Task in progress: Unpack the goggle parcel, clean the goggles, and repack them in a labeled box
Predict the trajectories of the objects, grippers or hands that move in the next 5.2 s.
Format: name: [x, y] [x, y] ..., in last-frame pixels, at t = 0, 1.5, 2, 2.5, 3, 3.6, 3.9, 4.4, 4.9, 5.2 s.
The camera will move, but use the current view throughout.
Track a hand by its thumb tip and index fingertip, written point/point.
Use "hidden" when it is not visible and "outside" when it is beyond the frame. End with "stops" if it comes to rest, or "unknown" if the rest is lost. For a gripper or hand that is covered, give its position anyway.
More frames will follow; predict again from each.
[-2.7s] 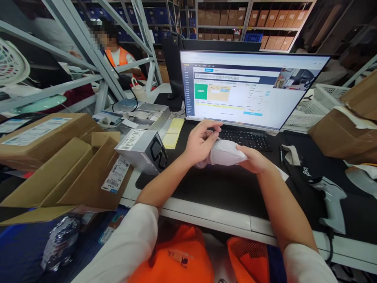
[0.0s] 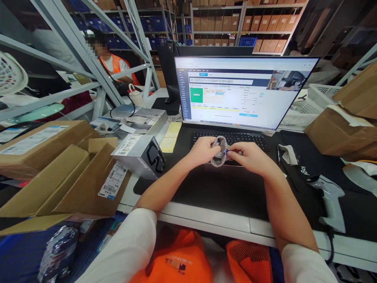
grey drawstring pouch: [219, 152] [210, 137] [194, 170] [226, 168] [267, 153] [270, 154] [266, 156] [240, 189] [234, 193] [222, 193]
black goggle case: hidden [229, 157] [229, 157] [229, 157] [238, 157] [233, 165] [224, 191] [215, 185] [214, 185] [222, 191]
left hand: [217, 148]/[213, 151] [178, 111]/[176, 120] [206, 138]/[204, 145] [191, 130]/[196, 121] [228, 160]/[222, 158] [218, 176]/[207, 178] [220, 204]/[213, 205] [210, 199]/[211, 183] [215, 204]/[212, 185] [213, 204]/[211, 186]
right hand: [230, 153]/[227, 156] [281, 130]/[281, 140] [210, 167]/[209, 149] [235, 157]/[233, 155] [288, 154]/[285, 156] [294, 157]/[288, 157] [293, 159]/[288, 157] [261, 192]/[263, 187] [250, 196]/[254, 193] [236, 200]/[237, 198]

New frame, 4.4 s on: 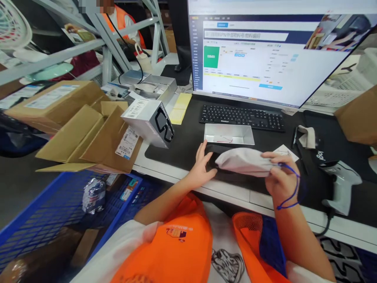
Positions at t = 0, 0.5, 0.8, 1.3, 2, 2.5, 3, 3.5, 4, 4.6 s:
grey drawstring pouch: [246, 162] [239, 165] [227, 165] [228, 162] [226, 160] [233, 162] [235, 162] [236, 160] stops
black goggle case: [220, 157] [219, 157] [227, 164] [227, 163] [225, 166] [230, 166] stops
left hand: [214, 169]/[216, 155] [218, 174]/[217, 157] [217, 174]/[217, 157] [218, 170]/[221, 159] [219, 176]/[219, 170] [236, 184]/[226, 168] [244, 181]/[232, 169] [233, 167]/[231, 167] [224, 161]/[234, 165] [218, 158]/[226, 157]
right hand: [268, 166]/[271, 162] [256, 169]/[261, 166] [239, 172]/[242, 170] [240, 167]/[234, 165] [241, 171]/[233, 169] [245, 176]/[236, 168] [251, 183]/[239, 171] [262, 173]/[257, 162] [252, 168]/[252, 173] [287, 162]/[285, 167]

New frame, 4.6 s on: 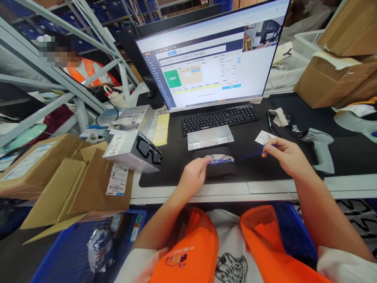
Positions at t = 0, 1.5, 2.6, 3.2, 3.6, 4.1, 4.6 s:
grey drawstring pouch: [220, 159] [218, 168] hidden hidden hidden hidden hidden
black goggle case: [217, 164] [218, 169] [217, 168] [208, 169] [210, 169] [203, 172] [206, 163]
left hand: [205, 164]/[212, 161] [210, 174]/[207, 176] [215, 179]/[212, 153] [212, 181]/[207, 153] [197, 171]/[199, 159] [197, 167]/[189, 177] [212, 162]/[206, 165]
right hand: [262, 146]/[265, 151] [233, 175]/[228, 163] [227, 186]/[215, 152] [212, 185]/[203, 157] [219, 179]/[210, 154] [212, 181]/[199, 158] [202, 164]/[201, 166]

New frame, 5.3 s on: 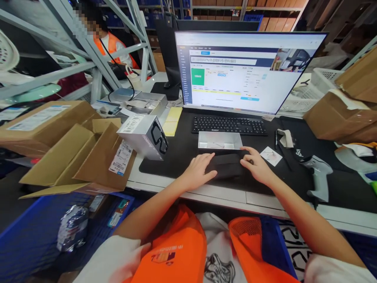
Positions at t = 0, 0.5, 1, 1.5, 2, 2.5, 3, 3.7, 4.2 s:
black goggle case: [226, 166] [222, 160] [234, 164] [223, 127] [218, 138] [216, 144] [213, 151] stops
silver inner box tray: [220, 141] [220, 141] [220, 141] [220, 141] [220, 141] [216, 152] [213, 159] stops
left hand: [215, 172]/[214, 154] [226, 173]/[233, 160] [223, 174]/[237, 168] [226, 149]/[213, 133] [201, 135]/[200, 124] [200, 128]/[205, 134] [204, 132]/[208, 139] [201, 158]/[211, 139] [205, 139]/[208, 137]
right hand: [236, 161]/[241, 167] [223, 149]/[220, 154] [247, 151]/[246, 160] [254, 120]/[233, 124] [231, 126]/[233, 124] [227, 133]/[224, 132] [215, 151]/[214, 140] [212, 152]/[210, 142] [215, 165]/[210, 145]

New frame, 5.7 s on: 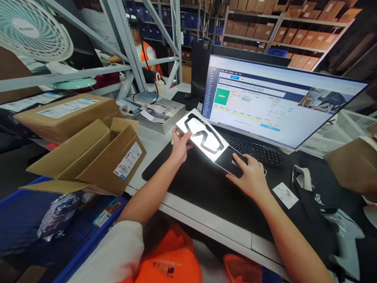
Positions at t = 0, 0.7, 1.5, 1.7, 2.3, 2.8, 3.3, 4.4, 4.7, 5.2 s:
black goggle case: [234, 163] [245, 172] hidden hidden hidden hidden hidden hidden hidden hidden
silver inner box tray: [234, 173] [243, 182] hidden hidden hidden hidden hidden hidden hidden hidden
silver box sleeve with goggle print: [202, 136] [214, 145] [240, 173] [229, 164] [237, 164] [239, 172] [237, 172] [248, 188] [242, 181] [243, 183]
grey barcode scanner: [346, 240] [346, 240] [346, 240] [346, 240] [344, 233] outside [326, 253] outside stops
left hand: [190, 130]/[180, 126] [204, 142]/[193, 138] [222, 197]/[220, 150] [225, 192]/[229, 168] [223, 180]/[216, 147] [221, 176]/[222, 153] [218, 173]/[223, 154] [225, 208]/[228, 166] [224, 202]/[229, 164] [198, 141]/[205, 138]
right hand: [230, 172]/[234, 154] [257, 174]/[265, 161] [240, 173]/[234, 171] [237, 174]/[231, 175] [327, 234]/[349, 246] [363, 260]/[358, 253] [304, 257]/[299, 248] [301, 175]/[308, 172] [305, 178]/[310, 176] [306, 180]/[307, 176]

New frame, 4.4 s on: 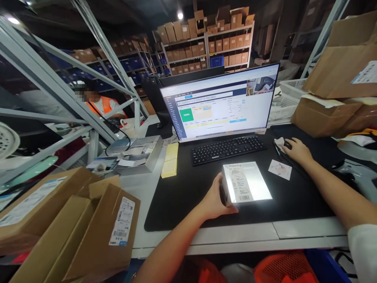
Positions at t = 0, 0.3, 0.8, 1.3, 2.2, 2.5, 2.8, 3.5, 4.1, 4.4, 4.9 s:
silver box sleeve with goggle print: [244, 183] [237, 179] stops
stack of yellow sticker sheets: [170, 160] [170, 160] [170, 160] [173, 156] [173, 158] [179, 144] [203, 145] [213, 149] stops
black computer mouse: [289, 145] [292, 146] [290, 146] [295, 147] [298, 148] [299, 149] stops
left hand: [237, 213]/[221, 171] [233, 207]/[221, 170] [183, 164]/[190, 157] [172, 159]/[167, 159] [166, 151]/[170, 148] [167, 138]/[175, 131] [190, 137]/[198, 131] [197, 140]/[207, 134] [201, 142]/[213, 136] [203, 141]/[213, 135] [198, 139]/[206, 133]
right hand: [282, 145]/[286, 140] [286, 147]/[289, 142] [288, 148]/[287, 143] [296, 144]/[300, 139] [302, 145]/[310, 140] [267, 137]/[266, 134] [222, 155]/[221, 155] [234, 154]/[232, 153] [229, 155]/[230, 157] [229, 156]/[226, 157] [232, 153]/[226, 155]

